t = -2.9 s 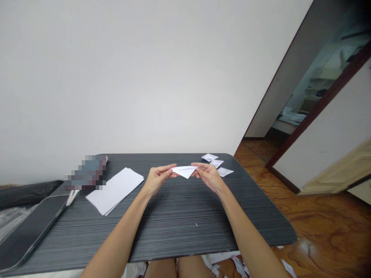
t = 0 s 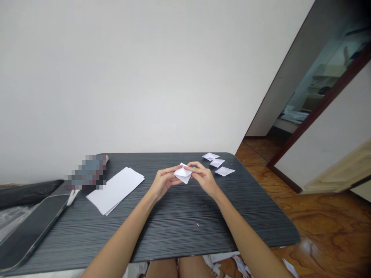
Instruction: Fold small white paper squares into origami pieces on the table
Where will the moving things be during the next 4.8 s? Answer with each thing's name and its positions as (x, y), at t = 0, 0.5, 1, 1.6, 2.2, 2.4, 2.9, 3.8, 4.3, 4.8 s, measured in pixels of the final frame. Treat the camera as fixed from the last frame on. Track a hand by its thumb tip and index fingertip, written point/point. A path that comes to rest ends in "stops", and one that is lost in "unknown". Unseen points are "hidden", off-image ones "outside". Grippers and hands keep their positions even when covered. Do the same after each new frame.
folded white paper origami boat: (184, 174) (183, 179) (184, 177) (183, 177) (182, 172) (182, 170) (188, 173) (184, 176) (184, 183) (184, 183)
left hand: (178, 174)/(183, 166) (183, 175)/(181, 166) (189, 182)/(189, 173) (188, 183)/(181, 165) (178, 173)/(178, 164) (180, 172)/(181, 166) (186, 179)/(188, 167) (188, 184)/(187, 174) (182, 183)/(185, 179) (179, 181)/(179, 183)
right hand: (192, 172)/(184, 168) (185, 175)/(183, 174) (188, 172)/(186, 173) (187, 172)/(186, 180) (191, 167)/(187, 178) (184, 176)/(181, 172) (188, 174)/(185, 179) (184, 180)/(180, 178) (188, 183)/(185, 183) (188, 179)/(189, 183)

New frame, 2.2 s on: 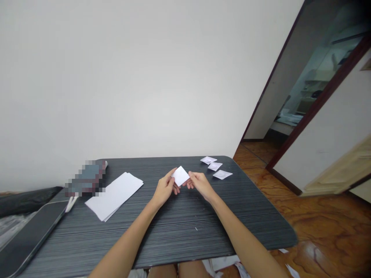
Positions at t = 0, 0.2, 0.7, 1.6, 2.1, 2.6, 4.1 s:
folded white paper origami boat: (181, 176) (180, 174) (186, 177) (183, 180) (183, 187) stops
left hand: (177, 177)/(177, 168) (178, 176)/(180, 170) (184, 183)/(186, 171) (186, 188)/(185, 178) (180, 188)/(184, 183) (178, 185)/(178, 188) (176, 189)/(182, 191)
right hand: (189, 171)/(185, 182) (182, 181)/(179, 177) (186, 178)/(184, 183) (183, 184)/(179, 182) (187, 187)/(183, 187) (187, 183)/(188, 187) (192, 193)/(183, 190)

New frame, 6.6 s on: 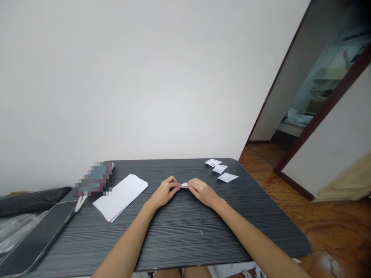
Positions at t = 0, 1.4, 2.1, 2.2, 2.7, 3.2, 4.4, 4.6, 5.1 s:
folded white paper origami boat: (184, 185) (188, 190) (188, 188) (188, 188) (190, 189) (190, 191) (187, 182) stops
left hand: (179, 187)/(183, 187) (183, 181)/(185, 194) (184, 184)/(187, 190) (185, 186)/(186, 191) (188, 189)/(186, 198) (186, 187)/(184, 199) (189, 190)/(187, 178) (189, 191)/(187, 174) (188, 191)/(189, 175)
right hand: (189, 188)/(186, 189) (194, 188)/(187, 186) (192, 186)/(188, 184) (192, 187)/(187, 185) (189, 189)/(186, 188) (193, 185)/(188, 189) (188, 187)/(185, 175) (187, 188)/(184, 176) (188, 187)/(183, 177)

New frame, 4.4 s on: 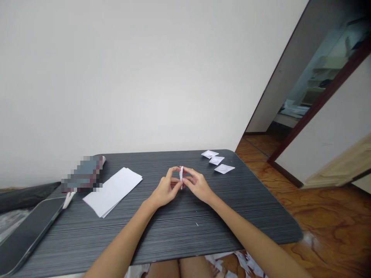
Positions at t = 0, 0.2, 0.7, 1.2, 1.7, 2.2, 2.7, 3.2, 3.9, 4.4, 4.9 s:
folded white paper origami boat: (181, 175) (180, 176) (180, 177) (181, 176) (180, 178) (185, 183) (184, 182) (186, 180) (183, 178) (183, 182) (180, 183)
left hand: (184, 183)/(182, 171) (184, 184)/(181, 166) (183, 184)/(184, 168) (181, 179)/(184, 169) (184, 179)/(176, 162) (185, 178)/(189, 184) (190, 187)/(190, 190) (188, 184)/(190, 188) (181, 176)/(183, 173) (182, 178)/(183, 178) (180, 176)/(181, 181)
right hand: (183, 180)/(180, 167) (182, 182)/(179, 169) (183, 181)/(178, 170) (188, 174)/(180, 171) (185, 176)/(180, 169) (184, 177)/(183, 176) (184, 176)/(183, 176) (186, 174)/(185, 177) (183, 180)/(185, 176) (185, 179)/(184, 174) (181, 183)/(182, 183)

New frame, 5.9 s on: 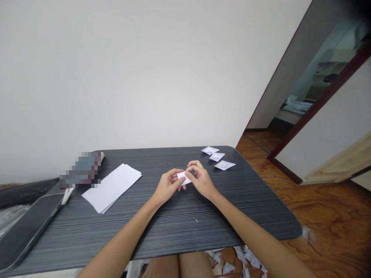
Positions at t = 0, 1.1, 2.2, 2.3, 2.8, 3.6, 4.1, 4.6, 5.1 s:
right hand: (186, 173)/(185, 175) (185, 173)/(184, 176) (185, 177)/(185, 172) (184, 177)/(185, 178) (186, 171)/(188, 176) (184, 175)/(184, 182) (184, 176)/(183, 185) (183, 177)/(181, 167) (183, 180)/(180, 167)

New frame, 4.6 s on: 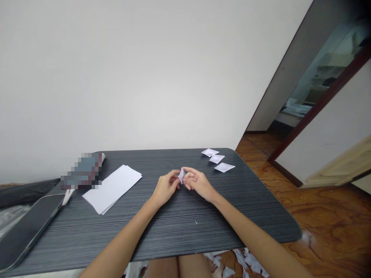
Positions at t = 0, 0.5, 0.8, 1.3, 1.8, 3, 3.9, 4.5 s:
right hand: (183, 178)/(181, 169) (184, 181)/(181, 168) (186, 176)/(184, 175) (185, 178)/(185, 169) (186, 176)/(184, 174) (190, 172)/(187, 174) (187, 176)/(185, 177) (188, 176)/(184, 169)

